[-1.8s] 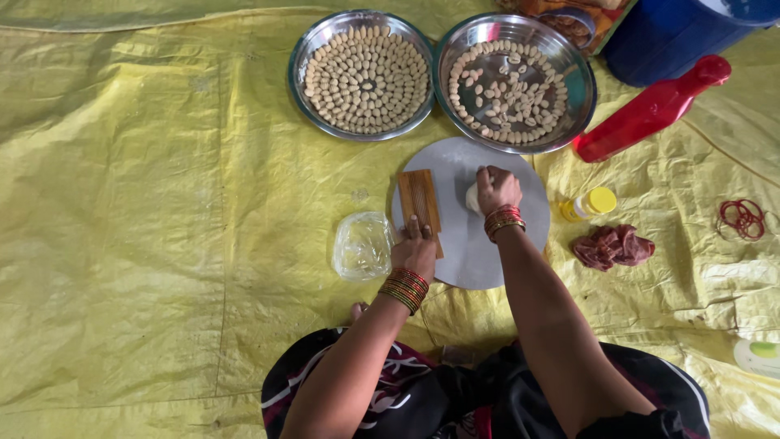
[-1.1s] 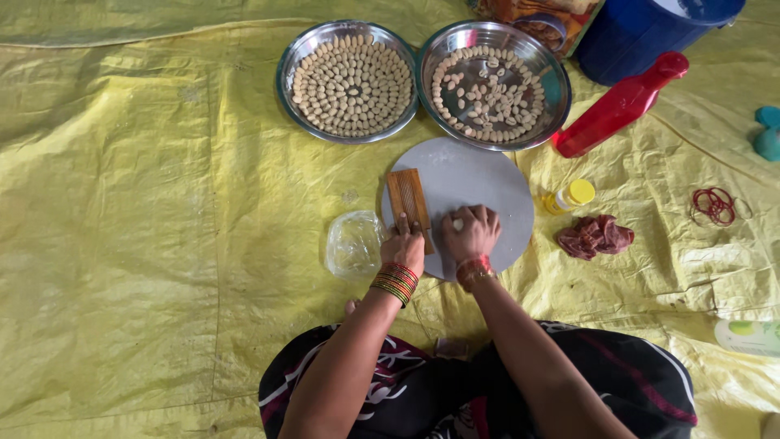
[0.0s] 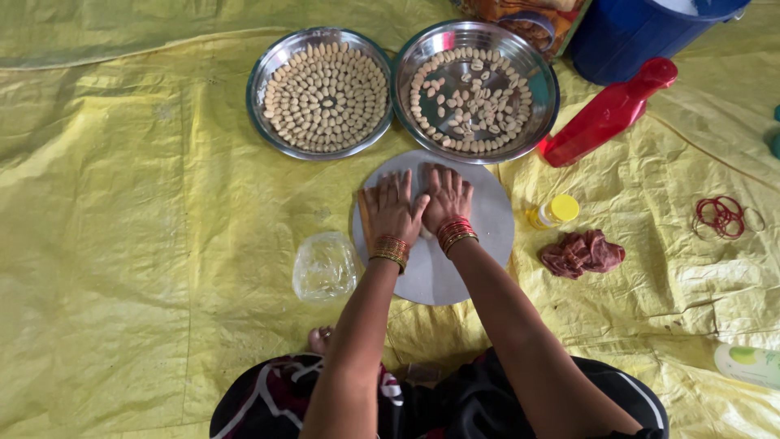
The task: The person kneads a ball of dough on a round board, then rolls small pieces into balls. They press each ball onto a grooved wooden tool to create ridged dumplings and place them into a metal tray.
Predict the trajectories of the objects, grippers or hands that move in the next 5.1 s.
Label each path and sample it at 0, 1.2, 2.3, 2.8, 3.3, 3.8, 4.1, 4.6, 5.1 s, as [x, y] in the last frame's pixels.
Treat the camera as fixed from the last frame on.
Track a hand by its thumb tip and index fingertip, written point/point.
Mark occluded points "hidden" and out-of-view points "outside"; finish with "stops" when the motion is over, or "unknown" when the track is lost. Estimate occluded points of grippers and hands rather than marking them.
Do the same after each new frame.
left hand: [426, 199]/[405, 172] [422, 216]/[410, 190] [417, 215]/[404, 191] [418, 217]/[404, 192] [415, 218]/[402, 193] [413, 218]/[399, 192] stops
right hand: [423, 201]/[431, 162] [452, 121]/[446, 120] [440, 122]/[445, 123] [512, 164]/[521, 166] [480, 129]/[479, 127] [451, 112]/[449, 105] [449, 108]/[447, 103] [443, 105]/[448, 104] [454, 101]/[457, 102]

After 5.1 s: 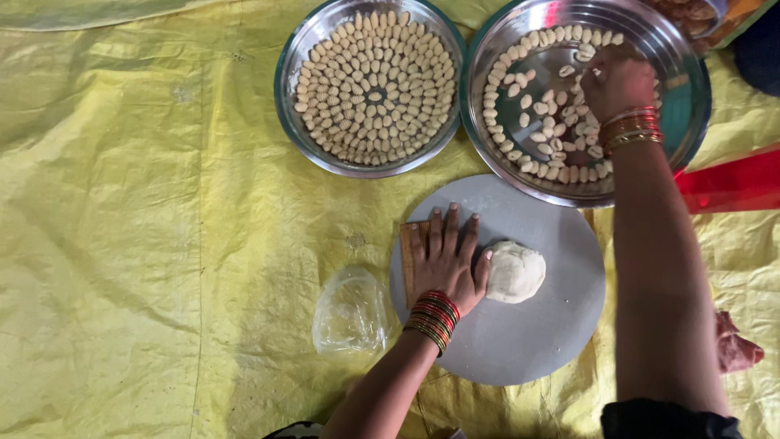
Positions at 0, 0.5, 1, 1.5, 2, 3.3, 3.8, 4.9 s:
right hand: [588, 69]/[593, 70] [647, 191]/[655, 203] [577, 84]/[582, 75] [580, 77]/[576, 77] [571, 81]/[575, 73] [603, 69]/[605, 70] [613, 84]/[613, 92] [669, 259]/[664, 251]

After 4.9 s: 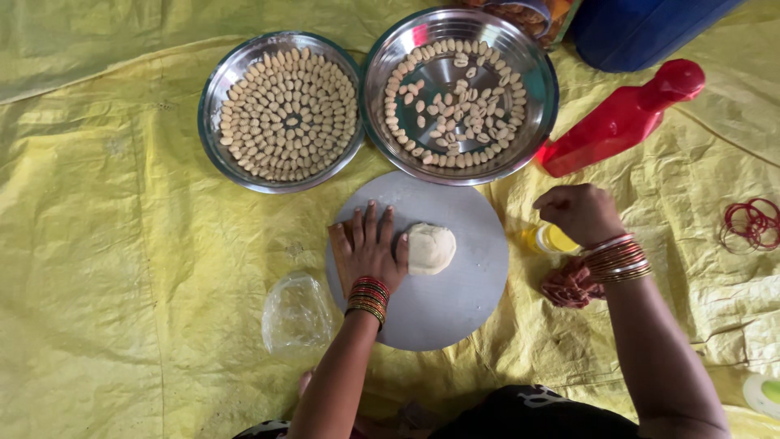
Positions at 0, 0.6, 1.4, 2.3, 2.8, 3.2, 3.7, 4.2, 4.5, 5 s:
white dough ball: [429, 249] [423, 250] [432, 231] [419, 249] [425, 243] [417, 220] [416, 221] [441, 258] [431, 228] [432, 211]
left hand: [403, 236]/[388, 206] [399, 232]/[386, 206] [381, 220]/[377, 202] [386, 252]/[362, 219] [392, 251]/[375, 216] [389, 253]/[375, 228] [382, 259]/[371, 238] [383, 261]/[371, 233] [378, 261]/[364, 236] [379, 260]/[364, 233]
right hand: [544, 207]/[540, 202] [410, 279]/[409, 233] [395, 222]/[404, 214] [407, 261]/[406, 240] [403, 232]/[425, 224] [399, 199]/[410, 208] [403, 196]/[406, 185] [420, 250]/[437, 234] [405, 210]/[414, 223] [419, 183]/[416, 173]

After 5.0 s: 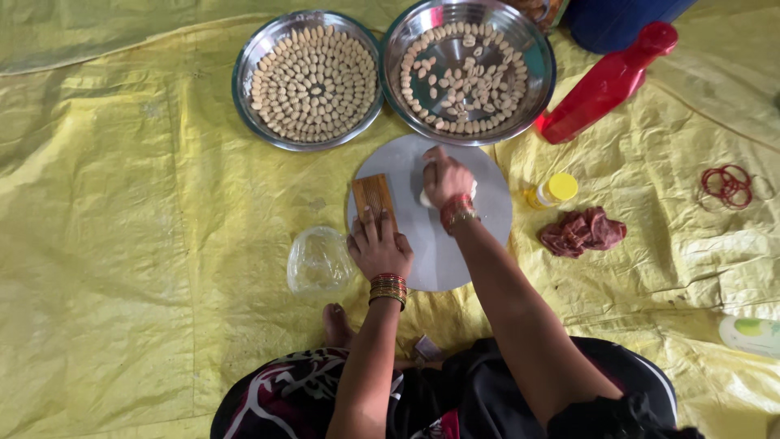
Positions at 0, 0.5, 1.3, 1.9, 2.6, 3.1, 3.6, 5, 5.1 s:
white dough ball: [445, 191] [451, 228] [422, 200] [439, 214] [432, 196] [450, 226] [449, 180] [441, 197] [439, 203]
right hand: [433, 167]/[429, 159] [435, 209]/[447, 210] [413, 177]/[417, 178] [417, 202]/[426, 207] [412, 173]/[416, 170] [428, 219]/[440, 215] [434, 143]/[438, 156] [433, 169]/[432, 164] [440, 189]/[433, 181]

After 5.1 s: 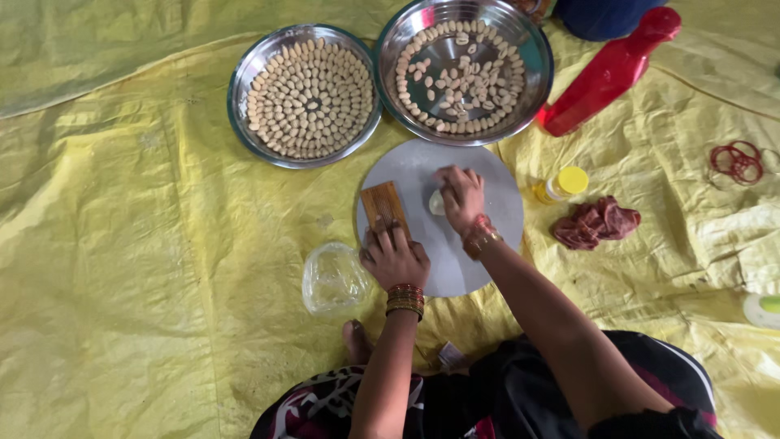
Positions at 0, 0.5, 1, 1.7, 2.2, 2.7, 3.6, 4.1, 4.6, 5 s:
white dough ball: [447, 201] [449, 215] [447, 174] [450, 220] [433, 190] [480, 244] [453, 221] [446, 223] [425, 211] [483, 249]
right hand: [447, 188]/[439, 179] [421, 204]/[433, 211] [418, 156]/[426, 161] [422, 216]/[430, 214] [408, 167]/[417, 171] [477, 238]/[472, 225] [437, 208]/[427, 193] [421, 213]/[433, 211] [396, 201]/[412, 201] [466, 232]/[459, 217]

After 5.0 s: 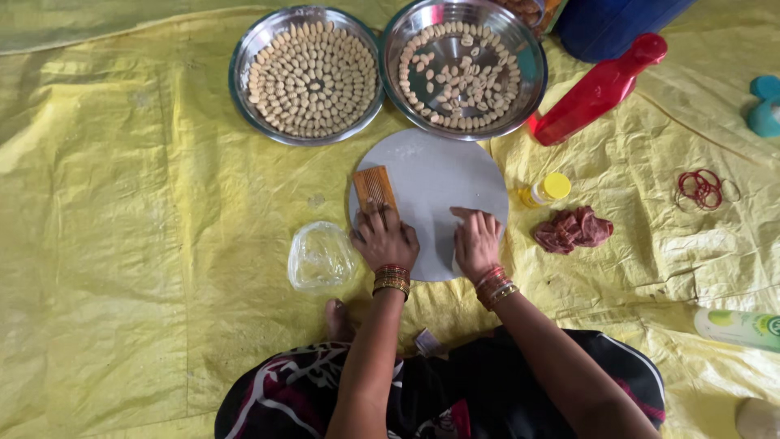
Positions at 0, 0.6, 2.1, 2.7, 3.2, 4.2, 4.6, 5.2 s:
white dough ball: [472, 239] [462, 225] [447, 215] [437, 208] [463, 201] [441, 201] [435, 188] [441, 219]
left hand: [403, 226]/[386, 207] [404, 223]/[387, 206] [427, 227]/[434, 205] [427, 194]/[424, 189] [435, 212]/[452, 184] [432, 198]/[428, 188] [429, 198]/[423, 194] [441, 238]/[437, 212]
right hand: [456, 222]/[451, 207] [478, 202]/[474, 199] [455, 222]/[447, 199] [450, 196]/[455, 190] [467, 218]/[468, 192] [443, 200]/[448, 188] [443, 186]/[451, 183] [453, 233]/[459, 202]

